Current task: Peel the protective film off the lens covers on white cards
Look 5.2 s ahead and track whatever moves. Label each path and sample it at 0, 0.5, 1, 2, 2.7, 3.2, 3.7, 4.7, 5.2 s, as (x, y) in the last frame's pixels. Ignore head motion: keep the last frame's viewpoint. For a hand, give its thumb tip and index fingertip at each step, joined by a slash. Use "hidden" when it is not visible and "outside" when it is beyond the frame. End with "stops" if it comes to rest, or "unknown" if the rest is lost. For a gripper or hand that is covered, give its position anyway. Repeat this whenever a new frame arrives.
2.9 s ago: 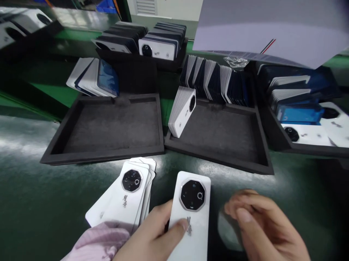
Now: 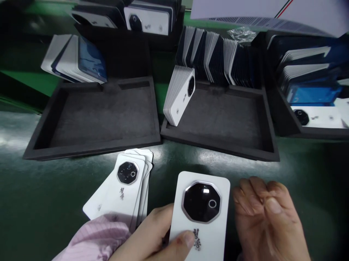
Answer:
white phone back card with black lens cover: hidden (196, 218) (196, 219) (196, 220) (116, 213) (138, 217) (141, 204) (154, 208) hidden
stack of white phone back cards: (122, 193) (122, 193) (122, 193) (122, 193) (128, 197) (140, 201) (141, 193) (146, 192) (161, 190)
clear protective lens film: (267, 228) (213, 198) (200, 199) (198, 197) hidden hidden hidden hidden hidden
right hand: (258, 191)/(264, 199) (225, 203)/(234, 209) (215, 202)/(218, 205) (209, 190)/(227, 168) (137, 196)/(149, 170) (144, 203)/(160, 172) (139, 210)/(159, 171) (157, 205)/(147, 192) (181, 191)/(182, 181)

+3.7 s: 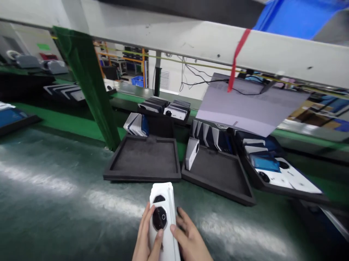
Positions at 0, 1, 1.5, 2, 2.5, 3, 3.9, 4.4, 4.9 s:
white phone back card with black lens cover: (162, 233) (177, 232) hidden hidden hidden hidden hidden hidden hidden
stack of white phone back cards: (164, 221) (171, 217) (182, 215) (185, 219) (208, 205) (224, 186) (223, 151) (207, 152) hidden
left hand: (154, 225)/(152, 208) (153, 219)/(142, 196) (164, 222)/(166, 208) (170, 223)/(173, 213) (195, 218)/(182, 184) (213, 211)/(213, 175) (209, 155)/(209, 155) (212, 154)/(211, 152) (190, 148)/(188, 145)
right hand: (172, 223)/(174, 207) (179, 228)/(171, 217) (195, 222)/(196, 210) (203, 219)/(196, 216) (205, 219)/(197, 212) (218, 211)/(217, 181) (220, 156)/(225, 157) (197, 160)/(201, 157) unknown

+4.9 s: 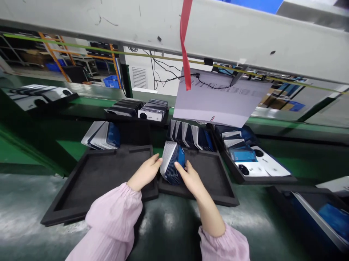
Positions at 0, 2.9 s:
left hand: (165, 156)/(163, 152) (277, 228)/(293, 249)

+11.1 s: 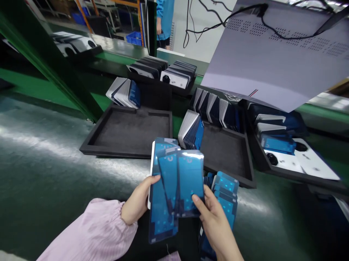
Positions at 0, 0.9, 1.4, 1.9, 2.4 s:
bunch of blue-backed phone cards: (168, 187) (160, 168) (154, 168) (187, 238) (181, 225)
left hand: (167, 174)/(170, 177) (160, 169)/(163, 168) (162, 179)/(168, 164) outside/(194, 204) (177, 239)/(184, 192)
right hand: (196, 191)/(193, 180) (217, 192)/(211, 185) (207, 193)/(201, 181) (198, 221)/(191, 215) (172, 245)/(186, 197)

